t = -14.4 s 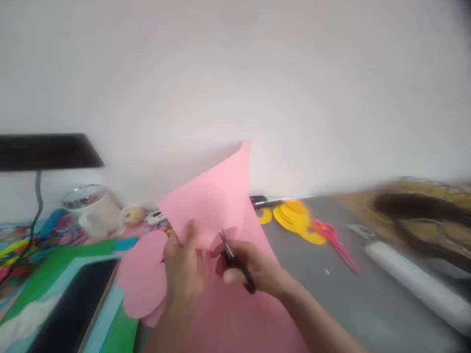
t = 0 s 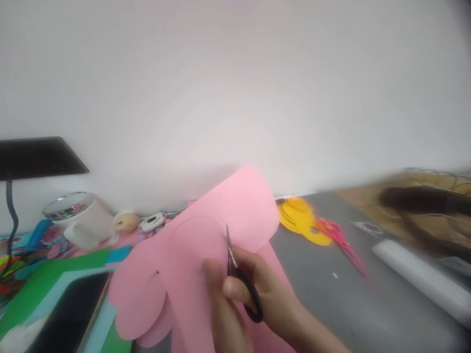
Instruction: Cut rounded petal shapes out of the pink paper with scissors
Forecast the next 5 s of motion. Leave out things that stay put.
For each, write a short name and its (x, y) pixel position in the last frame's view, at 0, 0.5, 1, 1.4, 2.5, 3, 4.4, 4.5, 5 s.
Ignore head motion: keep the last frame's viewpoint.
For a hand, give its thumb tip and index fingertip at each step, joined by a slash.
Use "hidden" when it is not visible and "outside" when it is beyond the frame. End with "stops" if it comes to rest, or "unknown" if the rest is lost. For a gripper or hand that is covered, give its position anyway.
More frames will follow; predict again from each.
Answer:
pink paper sheet with traced outlines: hidden hidden (212, 231) (211, 231) (207, 235) (205, 236) (199, 238) (199, 238) (208, 235)
right hand: (221, 283)/(226, 282) (219, 285)/(233, 281) (221, 283)/(231, 281) (221, 284)/(230, 283) (216, 288)/(228, 287) (213, 293)/(225, 284) (221, 309)/(227, 280) (222, 309)/(225, 280) (226, 299)/(226, 276)

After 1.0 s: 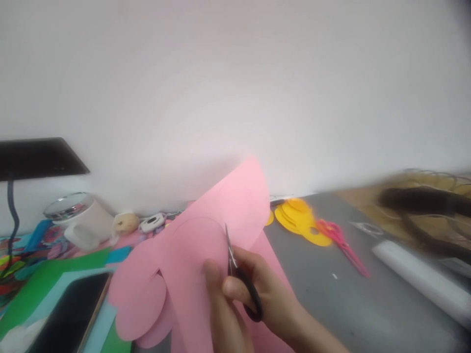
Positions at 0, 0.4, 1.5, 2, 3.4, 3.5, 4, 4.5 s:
pink paper sheet with traced outlines: (212, 231) (211, 231) (207, 235) (205, 236) (199, 239) (199, 239) (208, 235) hidden
left hand: (209, 259)/(218, 253) (209, 259)/(227, 259) (204, 256)/(221, 250) (212, 244)/(231, 256) (213, 268)/(203, 260) (215, 270)/(202, 259) (216, 267)/(205, 258) unknown
right hand: (221, 283)/(231, 281) (221, 284)/(229, 283) (216, 288)/(228, 288) (213, 293)/(225, 285) (221, 309)/(226, 281) (222, 308)/(225, 281) (226, 299)/(226, 276) (235, 301)/(232, 284)

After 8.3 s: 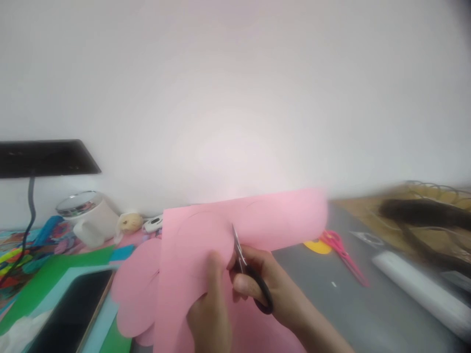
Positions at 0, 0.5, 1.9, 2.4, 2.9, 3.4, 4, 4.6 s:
left hand: (215, 254)/(223, 277) (215, 252)/(223, 277) (210, 249)/(218, 273) (205, 248)/(210, 261) (209, 245)/(209, 256) (217, 246)/(195, 237) (217, 247)/(195, 238) (219, 247)/(205, 246)
right hand: (228, 289)/(233, 279) (228, 289)/(233, 279) (230, 285)/(232, 278) (231, 283)/(233, 280) (222, 292)/(231, 289) (230, 289)/(239, 277) (233, 286)/(242, 276) (232, 286)/(236, 278)

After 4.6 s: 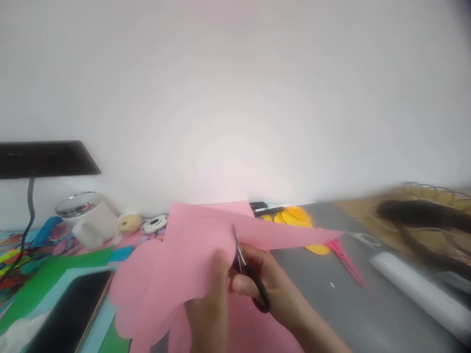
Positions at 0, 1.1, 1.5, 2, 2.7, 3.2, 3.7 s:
left hand: (218, 248)/(204, 248) (216, 246)/(203, 249) (216, 246)/(205, 246) (215, 248)/(210, 256) (214, 246)/(212, 261) (214, 244)/(212, 254) (225, 247)/(200, 235)

